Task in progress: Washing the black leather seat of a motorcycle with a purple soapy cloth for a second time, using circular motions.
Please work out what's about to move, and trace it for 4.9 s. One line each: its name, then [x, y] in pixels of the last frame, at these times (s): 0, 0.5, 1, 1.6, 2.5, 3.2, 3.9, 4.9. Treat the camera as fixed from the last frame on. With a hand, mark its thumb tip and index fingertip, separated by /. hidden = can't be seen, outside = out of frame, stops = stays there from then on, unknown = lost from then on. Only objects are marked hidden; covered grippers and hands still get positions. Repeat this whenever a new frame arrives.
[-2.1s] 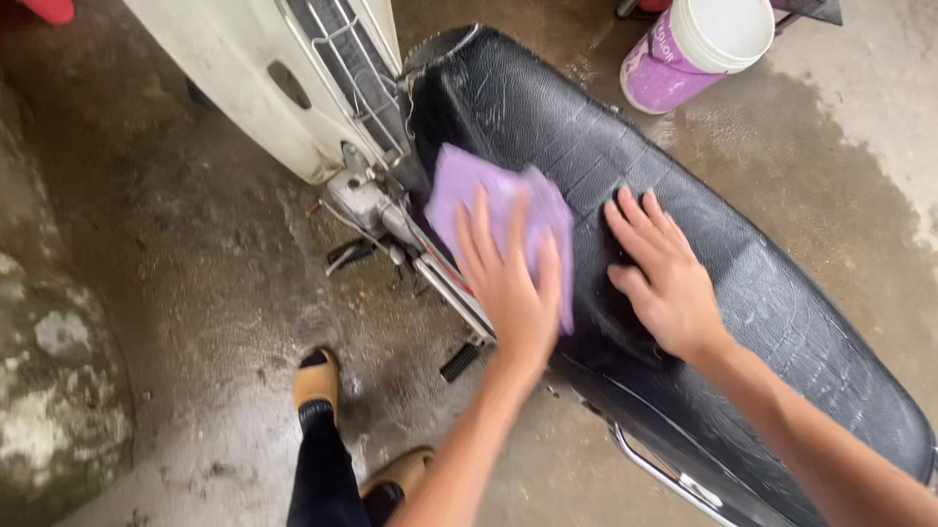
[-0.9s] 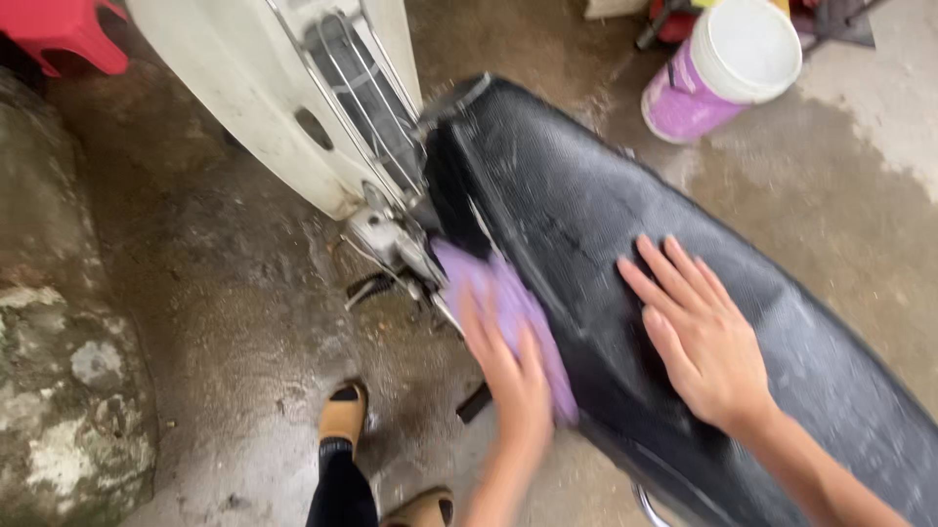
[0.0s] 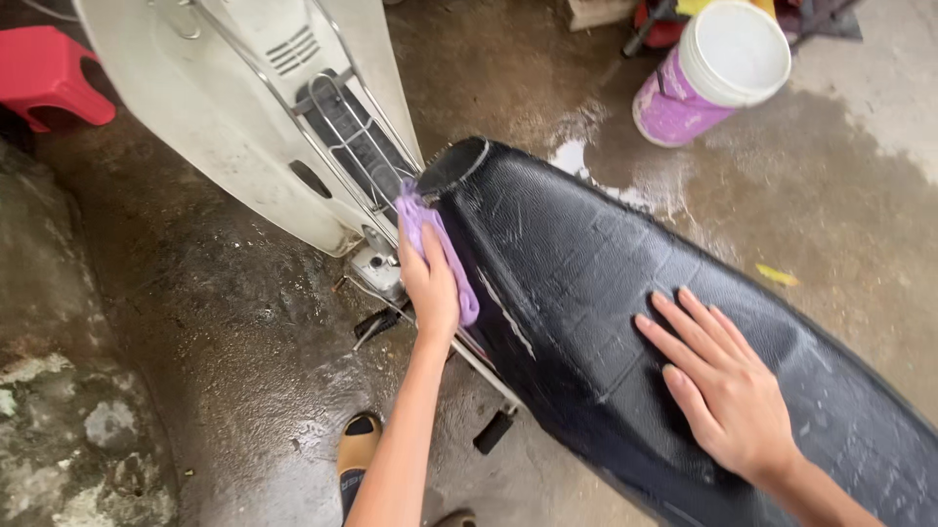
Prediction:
purple cloth: [438, 255] [516, 280] [503, 173] [668, 298] [718, 347] [711, 437] [840, 406] [747, 407]
left hand: [434, 244]/[406, 214] [566, 304]/[559, 254] [552, 187]/[539, 198] [715, 336]/[741, 290] [584, 256]/[630, 227] [589, 244]/[629, 212] [585, 254]/[633, 212] [579, 241]/[623, 210]
right hand: [671, 373]/[640, 321] [678, 379]/[646, 327] [701, 362]/[667, 311] [746, 350]/[742, 315] [624, 319]/[685, 292] [605, 418]/[657, 365] [763, 368]/[817, 361] [675, 378]/[732, 352]

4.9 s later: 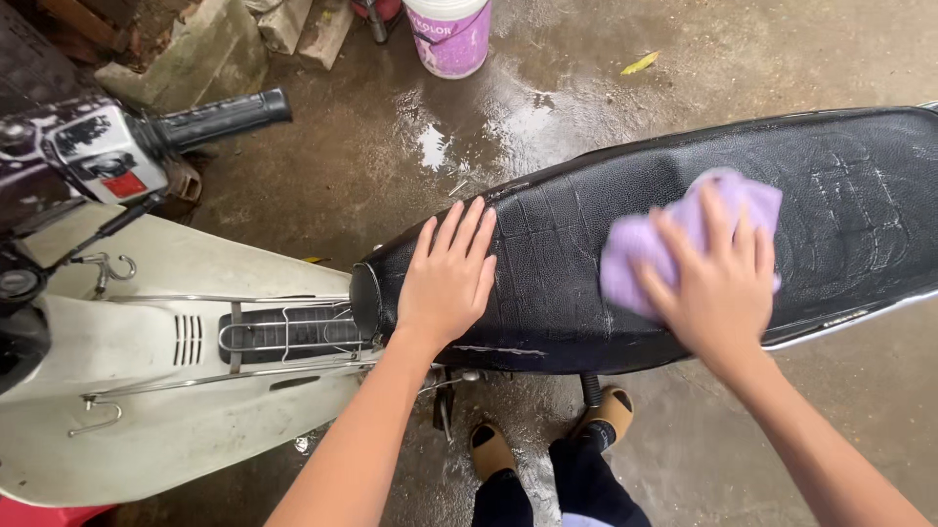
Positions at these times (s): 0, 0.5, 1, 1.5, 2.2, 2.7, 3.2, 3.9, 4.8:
purple cloth: [692, 244] [712, 265] [703, 301] [601, 306] [730, 294] [715, 278] [698, 273] [704, 278] [582, 274]
right hand: [638, 270]/[650, 221] [661, 287]/[672, 244] [655, 336]/[663, 278] [566, 333]/[569, 279] [687, 300]/[705, 250] [677, 295]/[687, 246] [662, 286]/[671, 234] [665, 303]/[669, 252] [542, 293]/[544, 241]

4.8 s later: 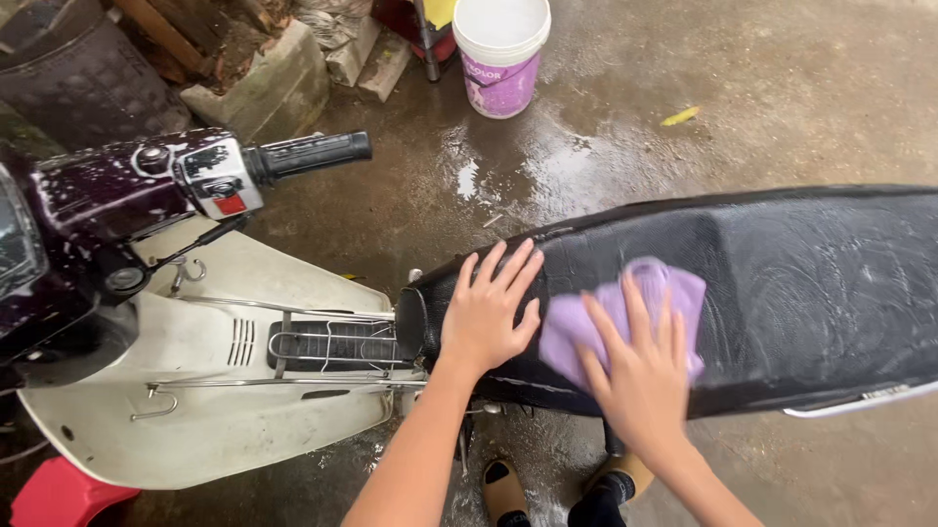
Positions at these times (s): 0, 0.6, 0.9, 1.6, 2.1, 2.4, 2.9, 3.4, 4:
purple cloth: [623, 325] [645, 307] [622, 248] [649, 337] [632, 338] [607, 254] [666, 251] [680, 223] [653, 237]
left hand: [539, 316]/[543, 257] [532, 313]/[549, 287] [533, 311]/[539, 263] [518, 306]/[535, 259] [527, 304]/[531, 254] [524, 302]/[530, 258] [528, 306]/[530, 260] [533, 308]/[532, 253] [533, 305]/[534, 253]
right hand: [582, 339]/[588, 289] [603, 323]/[614, 281] [586, 267]/[600, 233] [604, 358]/[608, 309] [597, 357]/[599, 305] [574, 258]/[601, 227] [625, 266]/[647, 229] [619, 241]/[647, 212] [609, 264]/[625, 229]

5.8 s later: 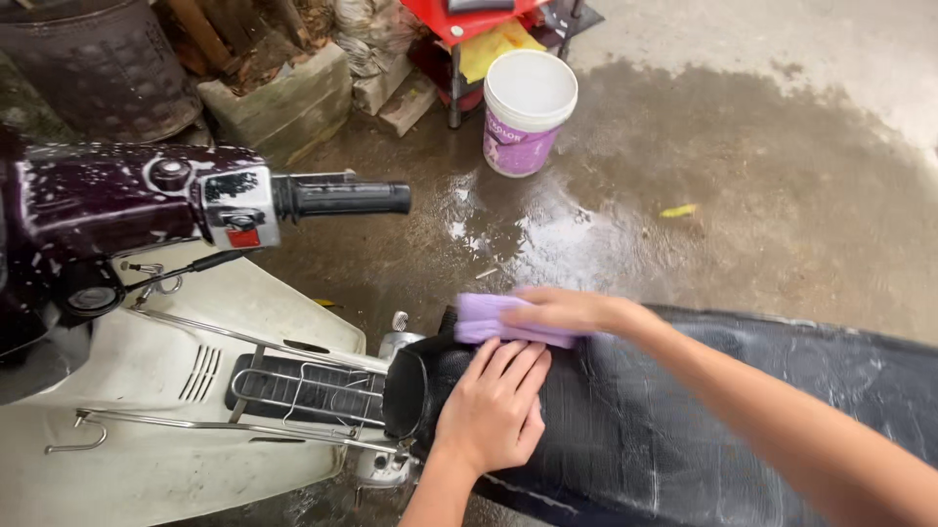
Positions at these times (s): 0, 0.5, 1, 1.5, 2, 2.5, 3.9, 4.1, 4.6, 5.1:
purple cloth: [510, 318] [404, 357] [432, 330] [567, 302] [585, 310] [702, 328] [654, 460] outside [821, 424] [886, 372]
right hand: [507, 309]/[512, 319] [400, 343]/[406, 345] [429, 325]/[444, 334] [569, 301]/[580, 303] [593, 309]/[613, 303] [639, 341]/[667, 322] [647, 494]/[643, 425] outside/[814, 505] [797, 446]/[805, 393] [850, 384]/[858, 355]

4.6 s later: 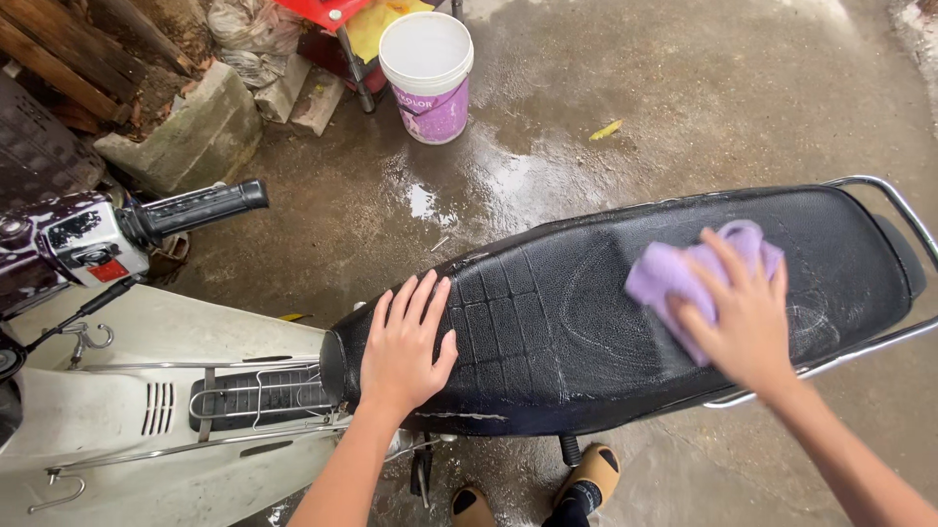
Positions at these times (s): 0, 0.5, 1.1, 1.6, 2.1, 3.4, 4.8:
purple cloth: [701, 283] [750, 222] [714, 213] [783, 221] [789, 289] [798, 230] [629, 285]
right hand: [686, 307]/[684, 261] [723, 241]/[730, 214] [696, 234]/[718, 194] [748, 235]/[768, 199] [770, 306]/[761, 263] [765, 241]/[778, 208] [622, 314]/[618, 265]

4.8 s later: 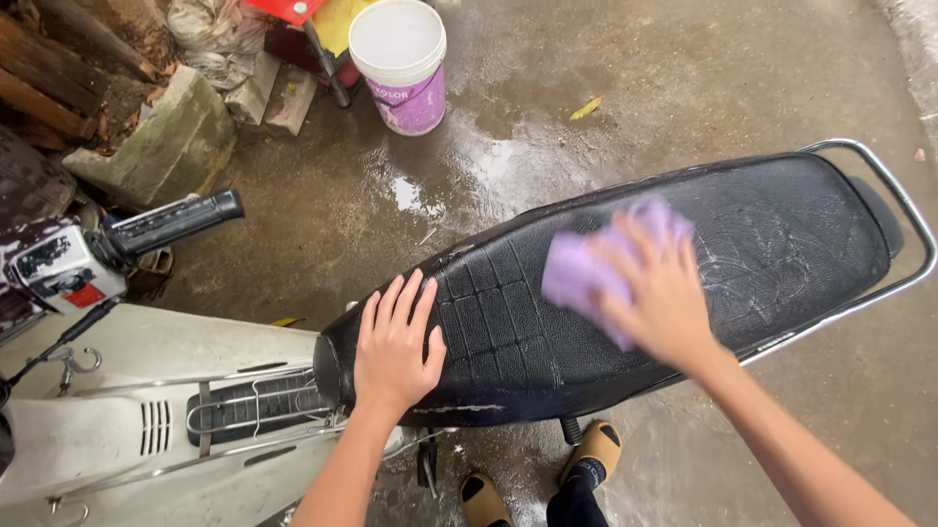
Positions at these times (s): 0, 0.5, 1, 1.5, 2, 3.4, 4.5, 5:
purple cloth: [616, 263] [685, 194] [742, 172] [481, 305] [446, 357] [408, 307] [421, 336] [486, 341]
left hand: [436, 330]/[433, 281] [437, 327]/[435, 281] [433, 328]/[430, 281] [419, 288]/[404, 259] [484, 357]/[461, 309] [445, 308]/[424, 274] [445, 333]/[430, 293] [521, 347]/[507, 299]
right hand: [611, 293]/[604, 245] [673, 216]/[694, 175] [707, 189]/[723, 162] [524, 291]/[513, 251] [626, 262]/[621, 228] [646, 260]/[634, 228] stops

